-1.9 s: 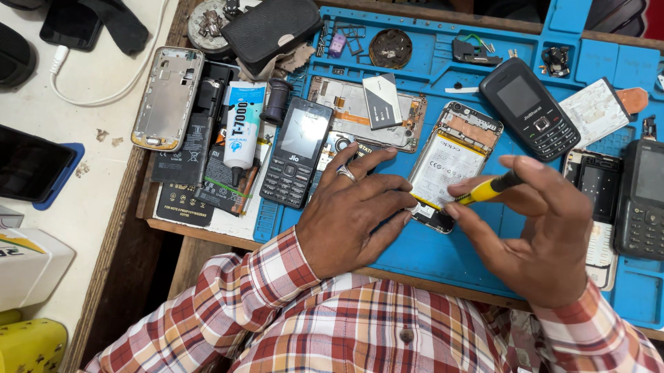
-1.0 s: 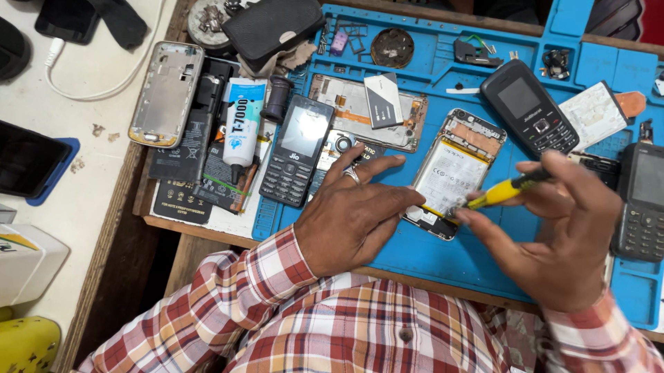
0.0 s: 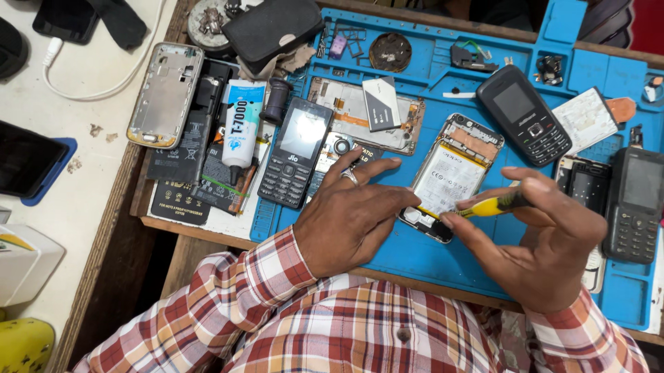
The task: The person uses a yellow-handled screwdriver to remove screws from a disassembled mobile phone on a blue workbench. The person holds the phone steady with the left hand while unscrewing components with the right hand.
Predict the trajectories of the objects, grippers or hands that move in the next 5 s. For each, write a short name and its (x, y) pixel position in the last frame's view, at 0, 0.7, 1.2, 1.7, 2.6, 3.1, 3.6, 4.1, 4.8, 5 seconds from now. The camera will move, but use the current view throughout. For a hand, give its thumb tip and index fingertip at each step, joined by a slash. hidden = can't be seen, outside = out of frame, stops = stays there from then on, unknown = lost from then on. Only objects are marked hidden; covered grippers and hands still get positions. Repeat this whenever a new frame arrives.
yellow and black screwdriver: (489, 207) (489, 199) (487, 208) (487, 209) (451, 230) (490, 216) (504, 209) (507, 209) (511, 214) (508, 215)
left hand: (392, 216)/(413, 201) (389, 214)/(413, 198) (374, 181)/(395, 149) (379, 184)/(397, 151) (381, 190)/(394, 152) (389, 214)/(404, 205) (403, 244)/(405, 234) (404, 251)/(410, 230) (403, 247)/(401, 240) (404, 248)/(403, 240)
right hand: (456, 218)/(534, 179) (453, 224)/(518, 173) (460, 226)/(526, 179) (460, 225)/(523, 181) (423, 239)/(487, 205) (457, 226)/(531, 184) (470, 221)/(557, 176) (472, 223)/(560, 176) (474, 221)/(569, 187) (474, 224)/(562, 183)

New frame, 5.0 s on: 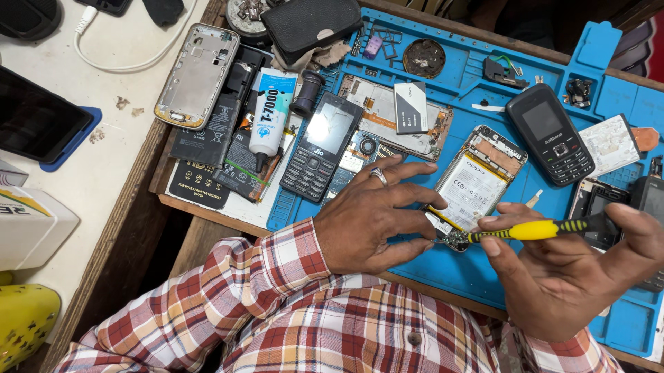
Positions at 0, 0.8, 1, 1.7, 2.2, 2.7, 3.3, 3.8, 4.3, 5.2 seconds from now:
yellow and black screwdriver: (532, 230) (534, 223) (539, 226) (545, 242) (523, 225) (504, 230) (497, 240) (493, 239) (493, 228) (486, 226)
left hand: (424, 252)/(423, 244) (428, 260)/(429, 247) (429, 258)/(432, 251) (430, 260)/(432, 251) (412, 226)/(430, 216) (415, 222)/(432, 212) stops
right hand: (495, 236)/(593, 204) (496, 232)/(596, 199) (500, 232)/(603, 207) (500, 236)/(616, 227) (487, 234)/(576, 213) (471, 232)/(558, 217) (470, 239)/(550, 230) (467, 240)/(545, 227) (466, 236)/(543, 211) (456, 239)/(524, 209)

